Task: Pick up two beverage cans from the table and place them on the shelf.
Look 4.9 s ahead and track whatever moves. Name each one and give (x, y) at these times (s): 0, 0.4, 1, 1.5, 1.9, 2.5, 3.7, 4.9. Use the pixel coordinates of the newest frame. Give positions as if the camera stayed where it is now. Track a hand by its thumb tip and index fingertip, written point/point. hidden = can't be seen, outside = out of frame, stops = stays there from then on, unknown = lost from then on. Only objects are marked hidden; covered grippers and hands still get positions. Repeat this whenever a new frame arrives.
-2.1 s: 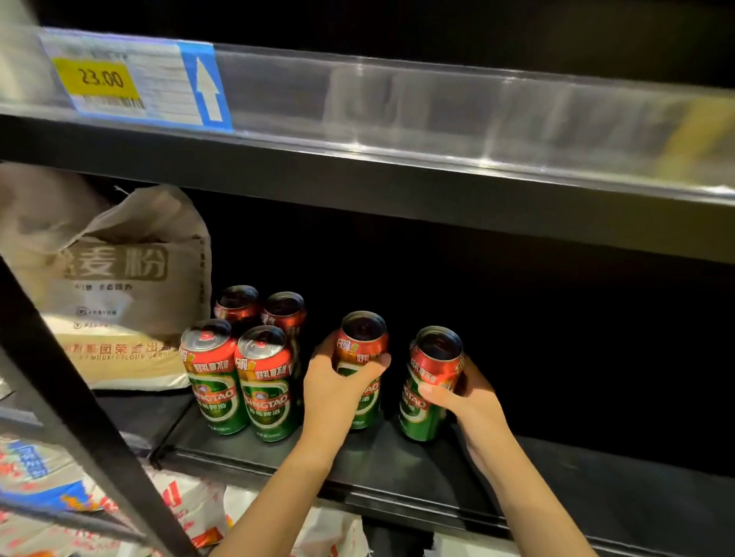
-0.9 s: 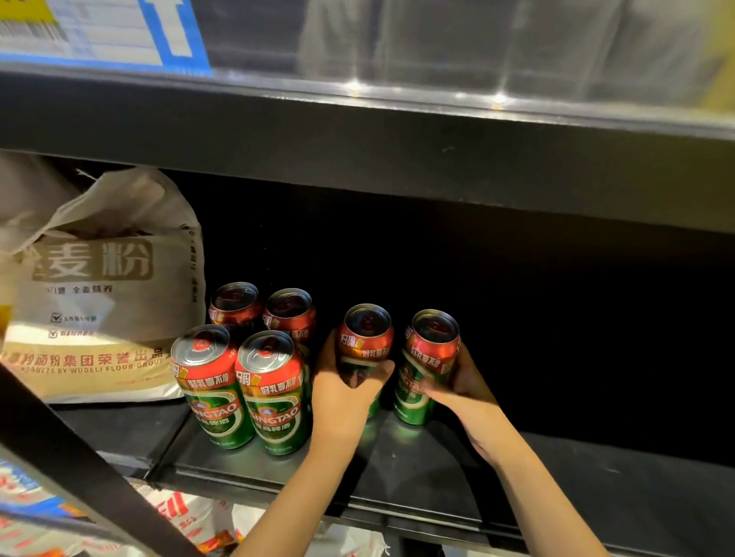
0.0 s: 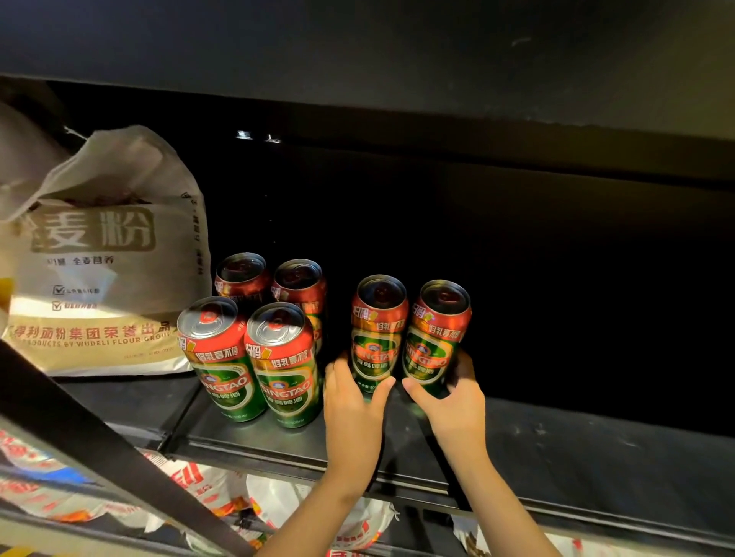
green and red Tsingtao beer can: (377, 335) (370, 331) (368, 330) (361, 328) (359, 328) (356, 324) hidden hidden
green and red Tsingtao beer can: (434, 335) (428, 335) (427, 336) (420, 333) (417, 333) (415, 332) (421, 432) hidden
left hand: (391, 375)/(353, 365) (386, 372)/(353, 360) (377, 377)/(338, 356) (371, 374)/(339, 356) (368, 373)/(337, 357) (361, 379)/(337, 359) outside unknown
right hand: (401, 381)/(430, 357) (401, 382)/(424, 353) (400, 384)/(426, 348) (394, 384)/(422, 347) (391, 382)/(422, 347) (388, 380)/(416, 349) outside unknown

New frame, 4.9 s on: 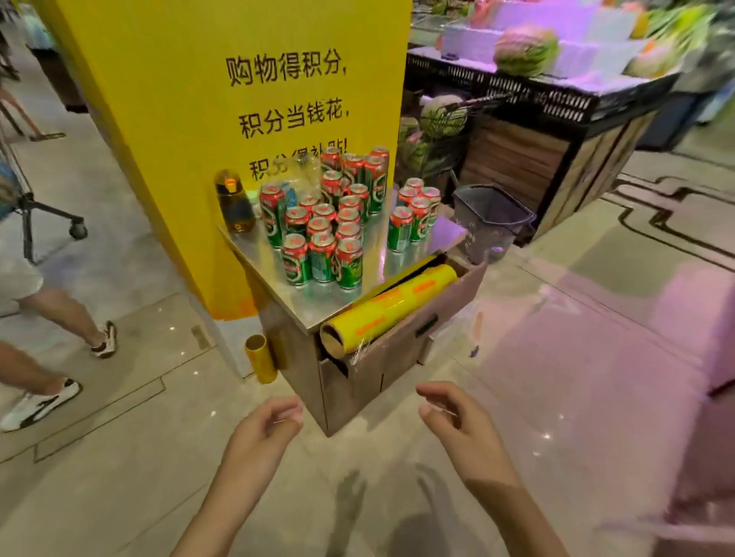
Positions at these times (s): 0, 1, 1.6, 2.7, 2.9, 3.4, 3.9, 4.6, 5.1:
green and red Tsingtao beer can: (332, 189) (332, 189) (334, 189) (329, 181) (332, 153) (365, 132) (421, 246) outside hidden
green and red Tsingtao beer can: (373, 185) (373, 185) (374, 183) (382, 175) (386, 157) (395, 135) (387, 204) (322, 486) outside
left hand: (301, 409)/(304, 395) (379, 213)/(380, 205) (347, 177)/(323, 169) (347, 166)/(323, 155) (355, 132)/(324, 128) (385, 96)/(355, 95) (420, 182)/(397, 209) outside unknown
right hand: (420, 404)/(412, 389) (434, 188)/(430, 181) (380, 173)/(379, 161) (378, 165)/(378, 152) (383, 145)/(384, 129) (412, 106)/(392, 106) (421, 158)/(376, 180) (383, 474)/(277, 527) unknown

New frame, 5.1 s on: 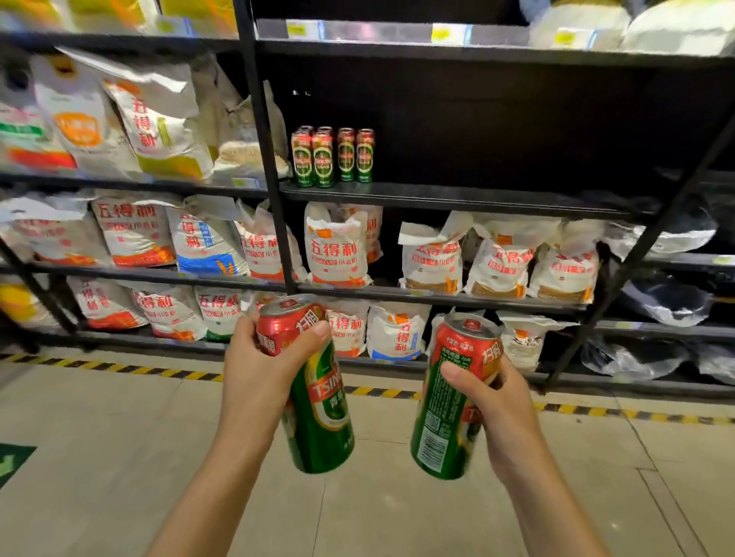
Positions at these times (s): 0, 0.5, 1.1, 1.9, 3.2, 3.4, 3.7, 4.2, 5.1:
green and red Tsingtao beer can: (307, 385) (293, 236) (332, 169) (350, 140) (348, 147) (349, 157) (350, 163) stops
green and red Tsingtao beer can: (455, 396) (372, 227) (376, 164) (377, 145) (367, 140) (369, 149) (372, 158) stops
left hand: (323, 330)/(293, 301) (303, 206)/(283, 203) (344, 158)/(329, 151) (361, 135)/(350, 128) (357, 149)/(346, 140) (356, 170)/(340, 155) (361, 178)/(340, 169) (354, 180)/(340, 169) (355, 181)/(337, 171)
right hand: (427, 376)/(449, 343) (367, 225)/(377, 223) (373, 168)/(383, 170) (368, 153)/(381, 143) (358, 151)/(374, 144) (365, 169)/(380, 155) (364, 184)/(374, 172) stops

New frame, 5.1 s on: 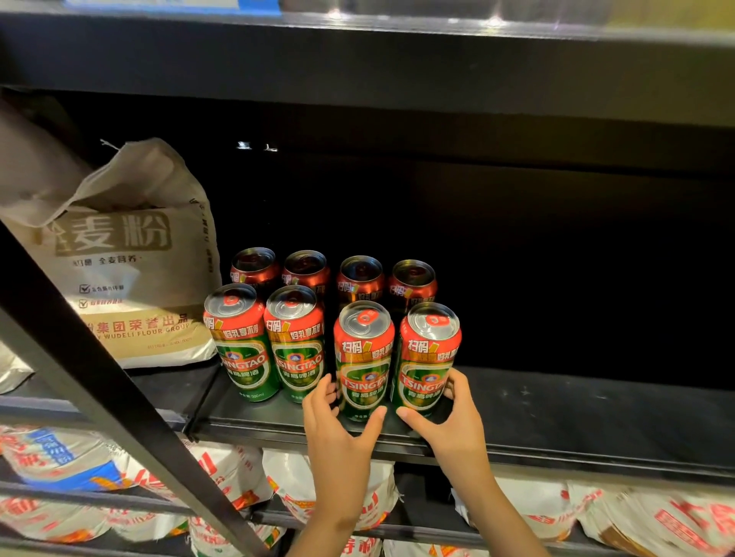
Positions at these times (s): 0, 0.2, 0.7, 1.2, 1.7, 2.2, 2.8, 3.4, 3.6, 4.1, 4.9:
green and red Tsingtao beer can: (363, 359) (362, 360) (360, 356) (353, 347) stops
green and red Tsingtao beer can: (425, 358) (424, 359) (417, 355) (409, 348) (409, 350) (405, 358) stops
left hand: (384, 409)/(336, 373) (381, 408)/(336, 377) (371, 403)/(337, 375) (361, 396)/(332, 371) (359, 408)/(330, 368) (365, 431)/(368, 414) outside unknown
right hand: (397, 411)/(429, 369) (397, 411)/(432, 369) (394, 409)/(419, 367) (385, 401)/(411, 360) (385, 401)/(414, 359) (442, 442)/(468, 403) unknown

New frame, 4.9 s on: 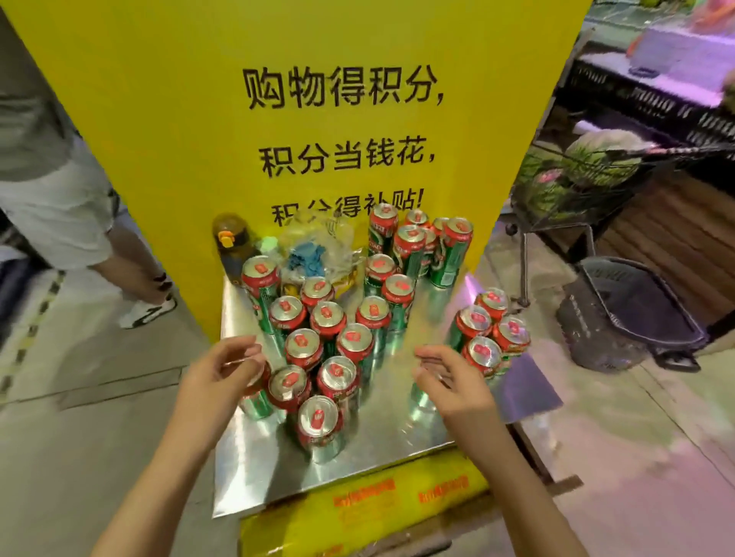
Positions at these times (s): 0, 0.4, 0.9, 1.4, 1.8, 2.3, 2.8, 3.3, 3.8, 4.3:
green and red Tsingtao beer can: (264, 293) (264, 293) (262, 289) (255, 281) (258, 231) (272, 299) outside hidden hidden hidden
green and red Tsingtao beer can: (408, 255) (408, 255) (408, 250) (416, 250) (445, 216) (424, 231) (213, 462) hidden hidden hidden
left hand: (261, 358)/(263, 339) (290, 296)/(251, 284) (294, 276)/(254, 265) (279, 263)/(242, 255) (288, 206)/(240, 190) (311, 250)/(260, 234) unknown
right hand: (410, 370)/(410, 353) (406, 279)/(426, 258) (386, 255)/(415, 231) (400, 252)/(415, 235) (432, 211)/(451, 184) (417, 219)/(408, 181) (180, 496)/(133, 411) unknown

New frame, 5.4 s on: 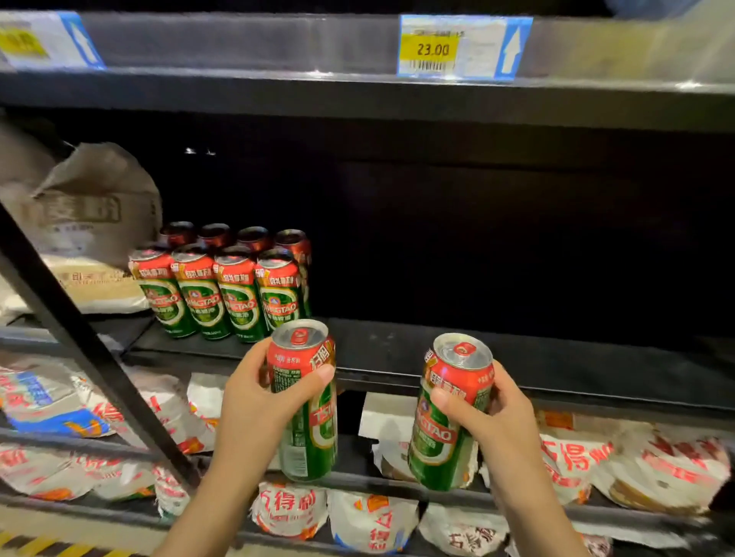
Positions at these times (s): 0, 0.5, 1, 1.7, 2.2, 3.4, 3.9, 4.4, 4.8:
green and red Tsingtao beer can: (304, 400) (356, 301) (351, 276) (343, 274) (343, 276) (345, 287) stops
green and red Tsingtao beer can: (449, 411) (421, 301) (411, 285) (390, 278) stops
left hand: (329, 373)/(307, 339) (378, 288)/(348, 263) (372, 266)/(349, 248) (362, 266)/(339, 246) (359, 283)/(336, 271) (357, 312)/(330, 298) (357, 312)/(330, 301) (359, 310)/(329, 303) (355, 313)/(339, 307)
right hand: (424, 405)/(451, 355) (405, 297)/(421, 271) (395, 280)/(416, 256) (374, 275)/(393, 252) (375, 296)/(401, 263) (372, 315)/(394, 302) (370, 312)/(397, 293) (372, 313)/(395, 288) (371, 312)/(393, 295)

